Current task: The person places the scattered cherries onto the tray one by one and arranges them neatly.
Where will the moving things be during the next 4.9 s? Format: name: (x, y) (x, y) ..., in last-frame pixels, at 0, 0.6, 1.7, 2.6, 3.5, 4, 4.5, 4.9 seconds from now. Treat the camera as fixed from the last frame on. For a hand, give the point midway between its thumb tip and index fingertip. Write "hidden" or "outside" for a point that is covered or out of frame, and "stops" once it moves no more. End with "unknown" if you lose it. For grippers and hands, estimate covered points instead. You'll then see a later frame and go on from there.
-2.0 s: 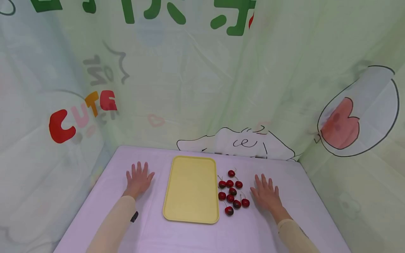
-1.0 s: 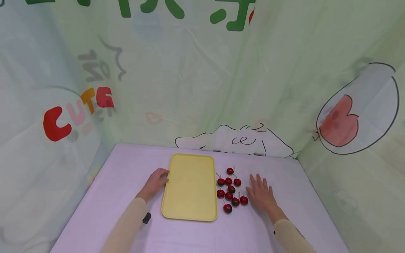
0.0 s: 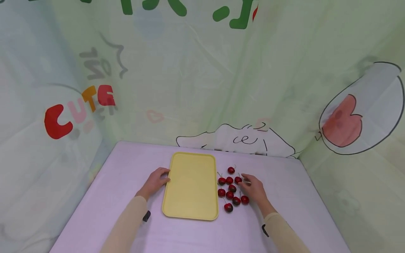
red cherry: (238, 180) (238, 180) (223, 166) (201, 165) (194, 166) (191, 166) (186, 166) (185, 165)
right hand: (249, 178) (247, 179) (232, 165) (210, 163) (204, 165) (201, 165) (196, 164) (195, 163)

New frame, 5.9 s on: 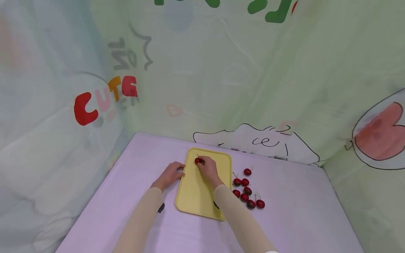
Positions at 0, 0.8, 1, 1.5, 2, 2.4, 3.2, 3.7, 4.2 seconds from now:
right hand: (207, 160) (211, 158) (216, 159) (230, 161) (249, 163) (258, 166) stops

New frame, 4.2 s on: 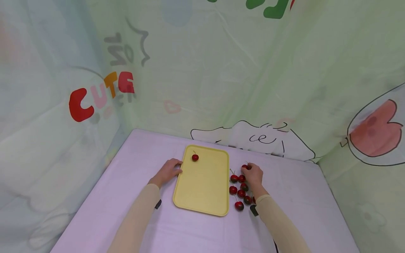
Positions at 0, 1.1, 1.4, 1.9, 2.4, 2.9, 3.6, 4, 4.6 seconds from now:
red cherry: (245, 167) (235, 159) (228, 158) (216, 160) (209, 160) stops
right hand: (255, 166) (244, 157) (238, 156) (225, 158) (218, 158) (217, 157) (219, 156) (224, 155) (245, 160)

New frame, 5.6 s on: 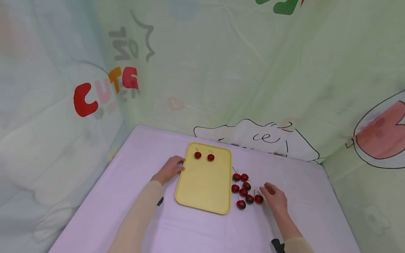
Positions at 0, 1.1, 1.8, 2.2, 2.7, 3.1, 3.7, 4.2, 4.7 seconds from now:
red cherry: (259, 199) (259, 199) (262, 195) (261, 180) (249, 161) (239, 154) (229, 156) (224, 159) (224, 159)
right hand: (273, 185) (270, 195) (272, 192) (272, 178) (261, 158) (250, 152) (238, 154) (233, 157) (233, 157)

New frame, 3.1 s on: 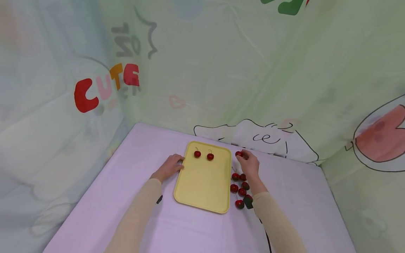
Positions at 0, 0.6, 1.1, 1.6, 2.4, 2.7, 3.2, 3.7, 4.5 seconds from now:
red cherry: (239, 154) (228, 156) (223, 158) stops
right hand: (249, 152) (238, 154) (233, 156) (232, 157) (236, 156) (243, 157) (263, 169) (268, 190) (261, 196)

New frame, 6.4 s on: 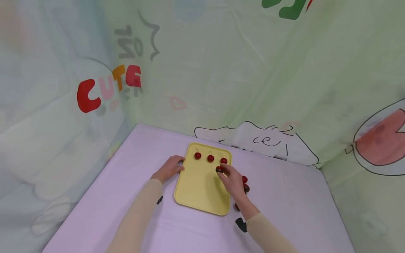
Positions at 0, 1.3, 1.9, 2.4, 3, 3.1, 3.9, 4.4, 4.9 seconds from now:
dark red cherry: (220, 169) (195, 166) stops
red cherry: (237, 207) (237, 207) (237, 207) (237, 207) (237, 207) (237, 207) (239, 205) (240, 205) (237, 198)
right hand: (229, 168) (204, 164) (202, 164) (220, 165) (249, 184) (252, 189) (249, 201) (248, 202) (246, 197)

